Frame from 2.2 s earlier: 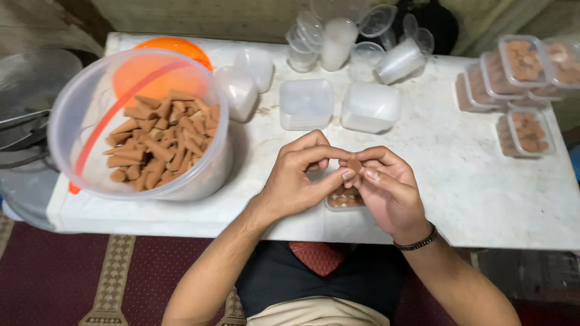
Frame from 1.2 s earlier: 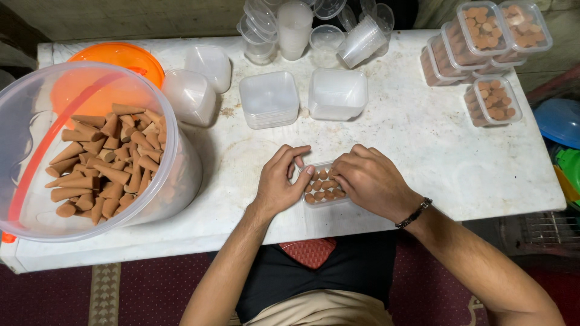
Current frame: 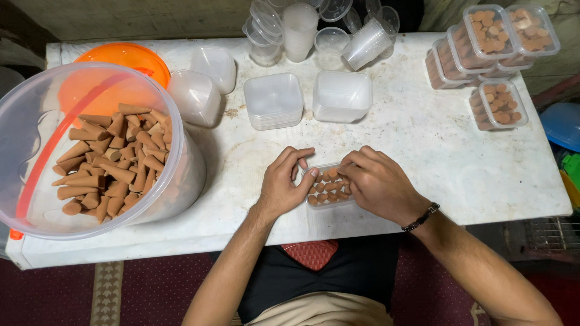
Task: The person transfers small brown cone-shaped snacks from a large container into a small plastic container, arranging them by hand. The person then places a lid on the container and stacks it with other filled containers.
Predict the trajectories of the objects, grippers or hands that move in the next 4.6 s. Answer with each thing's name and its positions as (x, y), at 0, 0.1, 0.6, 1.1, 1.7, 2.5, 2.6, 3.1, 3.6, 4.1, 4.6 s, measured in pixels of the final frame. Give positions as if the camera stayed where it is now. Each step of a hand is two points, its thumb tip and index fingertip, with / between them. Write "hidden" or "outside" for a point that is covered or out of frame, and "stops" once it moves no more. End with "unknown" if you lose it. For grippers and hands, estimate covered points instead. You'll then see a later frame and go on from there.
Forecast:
brown cone snack: hidden hidden hidden hidden hidden hidden (174, 156) (344, 168) (342, 186) (334, 187) (335, 186)
left hand: (315, 169)/(314, 152) (314, 169)/(313, 152) (279, 177)/(274, 153) (47, 167)/(57, 151) (117, 169)/(122, 158) (66, 157)/(68, 153) (147, 165)/(133, 167) (328, 167)/(332, 162) (327, 184)/(323, 140) (324, 185)/(322, 143) (324, 184)/(324, 145)
right hand: (353, 178)/(345, 176) (355, 176)/(348, 174) (314, 166)/(300, 167) (144, 153)/(115, 164) (133, 139)/(122, 149) (173, 124)/(145, 139) (237, 137)/(223, 146) (356, 176)/(357, 168) (352, 191)/(349, 191) (343, 194)/(340, 192) (344, 193)/(345, 189)

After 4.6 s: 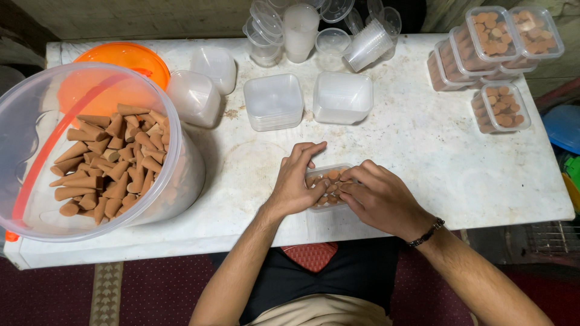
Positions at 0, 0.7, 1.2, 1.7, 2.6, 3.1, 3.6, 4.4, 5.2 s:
brown cone snack: hidden hidden hidden hidden hidden (295, 157) (358, 169) (342, 200) (339, 199)
left hand: (324, 186)/(324, 146) (313, 181)/(306, 144) (80, 186)/(73, 151) (140, 198)/(131, 194) (93, 177)/(96, 177) (291, 163)/(289, 155) (341, 185)/(335, 157) (331, 201)/(322, 147) (329, 194)/(325, 147)
right hand: (344, 194)/(345, 191) (338, 188)/(333, 184) (145, 164)/(141, 165) (107, 138)/(92, 136) (102, 109)/(90, 99) (311, 155)/(299, 143) (369, 177)/(361, 161) (350, 206)/(347, 204) (345, 209)/(344, 208)

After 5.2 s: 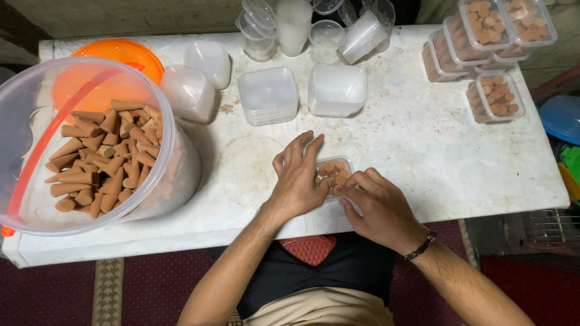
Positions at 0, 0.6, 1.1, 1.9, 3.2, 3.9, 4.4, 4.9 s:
left hand: (327, 185)/(322, 138) (333, 181)/(322, 131) (335, 180)/(322, 135) (332, 189)/(327, 138) (332, 184)/(324, 137) (90, 159)/(61, 128) (98, 175)/(92, 164) (121, 196)/(120, 186)
right hand: (343, 200)/(342, 198) (345, 202)/(341, 198) (346, 201)/(341, 197) (359, 199)/(348, 197) (357, 203)/(341, 196) (197, 167)/(169, 174) (122, 133)/(83, 138) (127, 135)/(93, 140)

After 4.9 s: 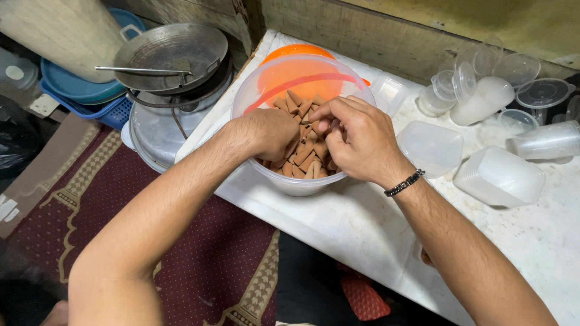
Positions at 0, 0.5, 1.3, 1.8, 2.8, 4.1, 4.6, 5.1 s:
brown cone snack: hidden hidden hidden (457, 192) (462, 243) hidden hidden hidden
left hand: (276, 165)/(280, 157) (286, 169)/(285, 163) (302, 155)/(300, 150) (454, 199)/(458, 182) (435, 219)/(434, 206) (439, 225)/(443, 210) (391, 172)/(394, 152) (287, 110)/(290, 103)
right hand: (338, 129)/(317, 121) (338, 130)/(319, 124) (340, 127)/(320, 122) (477, 206)/(470, 199) (467, 250)/(465, 243) (471, 247)/(468, 246) (396, 169)/(388, 173) (331, 122)/(317, 126)

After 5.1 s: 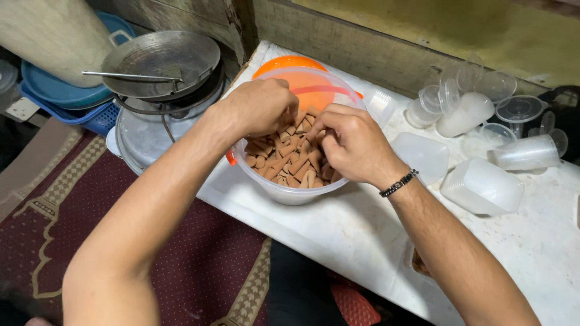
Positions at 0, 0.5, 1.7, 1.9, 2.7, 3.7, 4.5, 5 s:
brown cone snack: hidden hidden (471, 248) (472, 255) (438, 265) hidden hidden hidden
left hand: (284, 120)/(287, 113) (285, 115)/(287, 111) (471, 253)/(474, 243) (445, 238)/(450, 225) (422, 226)/(427, 217) (433, 237)/(439, 224) (275, 114)/(280, 114) (284, 130)/(278, 120)
right hand: (330, 133)/(316, 137) (332, 138)/(317, 143) (481, 255)/(486, 249) (482, 263)/(484, 256) (442, 275)/(442, 276) (459, 268)/(460, 269) (324, 133)/(314, 133) (323, 127)/(313, 125)

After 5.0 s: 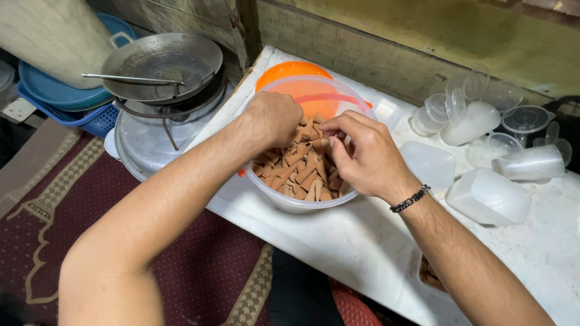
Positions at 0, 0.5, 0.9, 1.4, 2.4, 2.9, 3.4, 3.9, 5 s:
brown cone snack: hidden hidden (439, 229) (498, 299) (453, 277) (451, 277) hidden hidden hidden
left hand: (291, 137)/(285, 127) (295, 132)/(286, 125) (428, 243)/(421, 229) (467, 288)/(476, 281) (428, 251)/(433, 242) (429, 252)/(434, 242) (437, 281)/(434, 278) (439, 280)/(430, 280) (439, 261)/(449, 261)
right hand: (335, 137)/(324, 135) (341, 132)/(330, 124) (459, 237)/(456, 221) (504, 302)/(494, 287) (456, 299)/(453, 297) (457, 296)/(448, 294) (461, 303)/(443, 293) (460, 304)/(444, 290) (478, 273)/(469, 274)

